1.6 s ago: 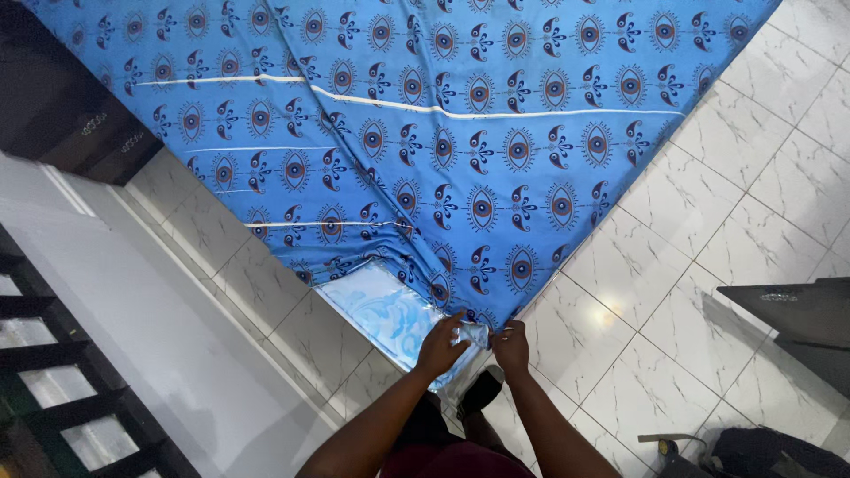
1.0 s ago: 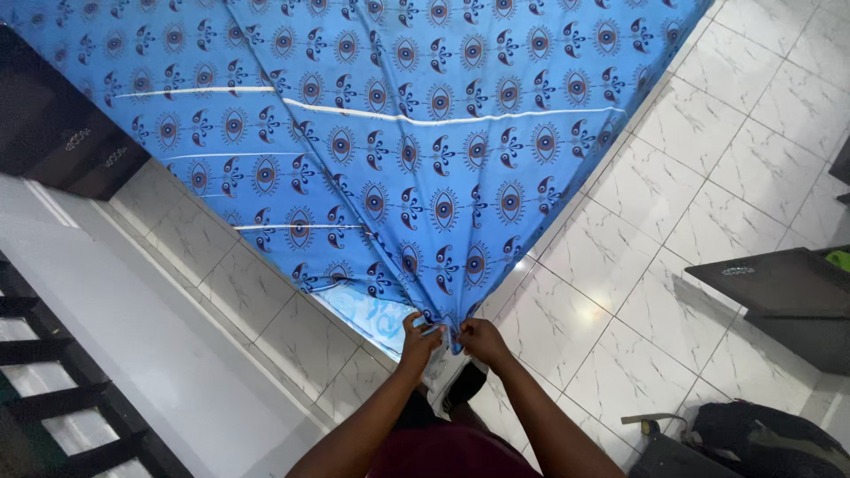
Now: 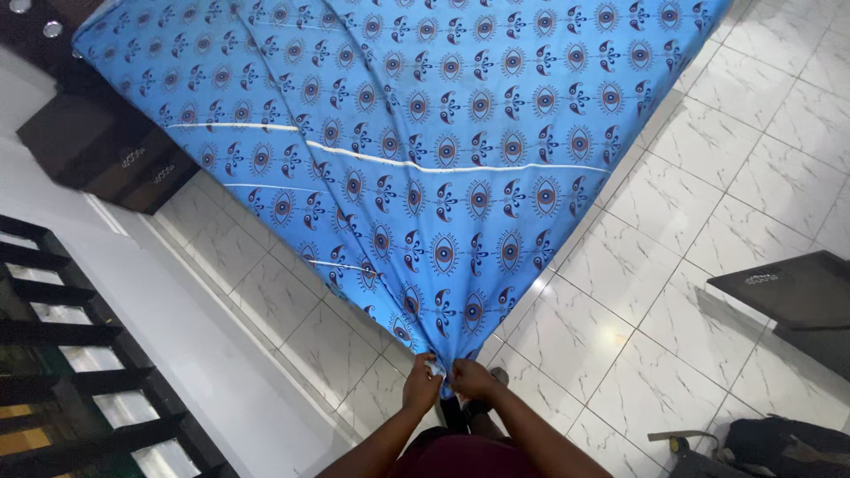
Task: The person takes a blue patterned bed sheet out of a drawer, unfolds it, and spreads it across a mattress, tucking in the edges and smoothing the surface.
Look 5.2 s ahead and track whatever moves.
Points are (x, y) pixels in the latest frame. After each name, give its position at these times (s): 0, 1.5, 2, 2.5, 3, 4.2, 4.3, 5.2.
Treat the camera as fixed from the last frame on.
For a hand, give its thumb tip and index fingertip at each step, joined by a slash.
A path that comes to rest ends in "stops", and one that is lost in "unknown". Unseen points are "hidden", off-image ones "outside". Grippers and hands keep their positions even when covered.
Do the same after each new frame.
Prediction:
blue patterned bed sheet: (398, 126) (337, 79) stops
left hand: (440, 376)/(431, 355) (550, 204)/(575, 214) (647, 129)/(671, 140) (672, 63)/(701, 75) outside outside outside outside
right hand: (448, 384)/(454, 377) (718, 205)/(670, 196) (826, 132)/(764, 129) (849, 52)/(786, 58) outside outside outside outside

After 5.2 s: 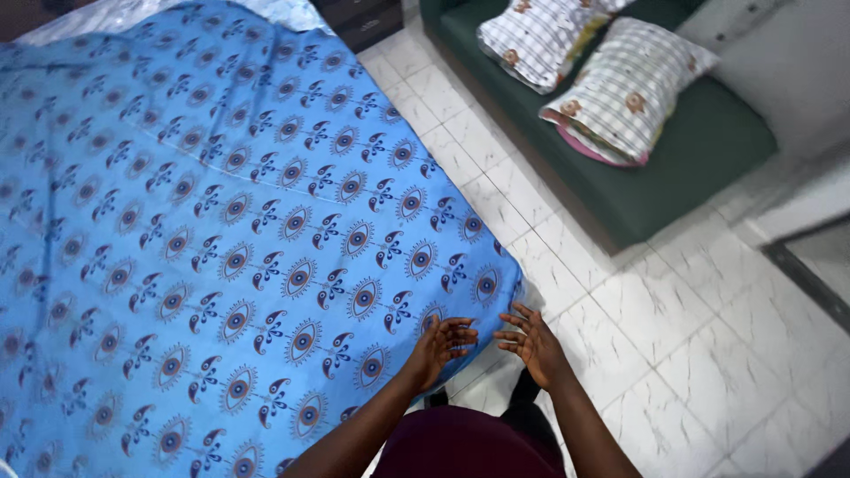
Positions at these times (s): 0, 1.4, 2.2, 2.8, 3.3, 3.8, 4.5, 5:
blue patterned bed sheet: (219, 239) (188, 264) (181, 257) (164, 255) stops
left hand: (433, 314)/(469, 322) (491, 315)/(476, 303) (471, 324)/(458, 310) (473, 252)/(487, 246) (492, 170)/(510, 168) (459, 84)/(479, 84) outside outside
right hand: (538, 312)/(513, 305) (493, 295)/(483, 276) (510, 322)/(515, 310) (516, 222)/(504, 220) (551, 139)/(525, 145) (524, 46)/(500, 58) outside outside

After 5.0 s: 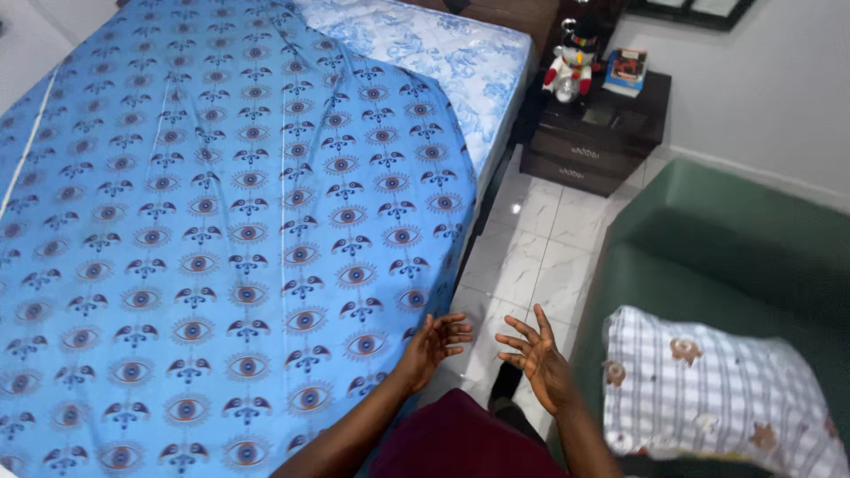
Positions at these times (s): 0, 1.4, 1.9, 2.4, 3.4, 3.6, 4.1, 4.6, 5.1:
blue patterned bed sheet: (226, 239) (226, 239) (226, 239) (226, 239) (228, 124) (218, 128) (215, 123) (222, 82) (231, 29)
left hand: (429, 315)/(464, 319) (417, 91)/(439, 96) (392, 59)/(412, 62) (383, 43)/(398, 45) (369, 58)/(382, 61) (360, 57)/(374, 62) (353, 50)/(362, 55) (350, 39)/(343, 50) outside
right hand: (551, 339)/(536, 304) (487, 49)/(470, 65) (450, 14)/(433, 34) outside/(404, 17) (360, 51)/(364, 59) (350, 62)/(349, 66) (345, 56)/(344, 62) (333, 32)/(327, 43) (339, 7)/(326, 6)

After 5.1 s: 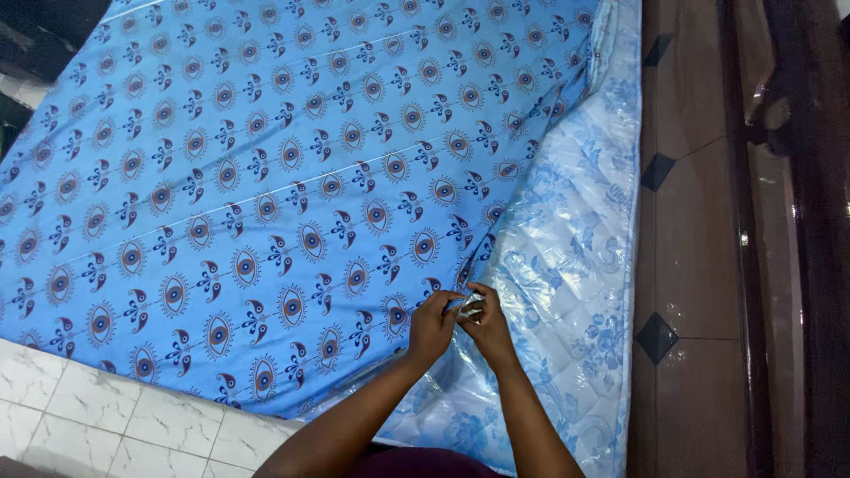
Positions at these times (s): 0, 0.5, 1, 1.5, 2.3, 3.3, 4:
blue patterned bed sheet: (286, 186) (294, 190) (300, 201) (317, 214) (342, 198) (354, 215) (344, 238)
left hand: (456, 308)/(460, 299) (465, 337)/(469, 330) (462, 373)/(468, 366) (469, 374)/(472, 372) (478, 391)/(477, 387) (383, 399)/(361, 379) (340, 388)/(315, 357)
right hand: (457, 318)/(469, 288) (533, 235)/(518, 231) (527, 240)/(515, 230) (513, 245)/(504, 234) (637, 353)/(671, 329) (621, 426)/(653, 407) (620, 455)/(642, 442)

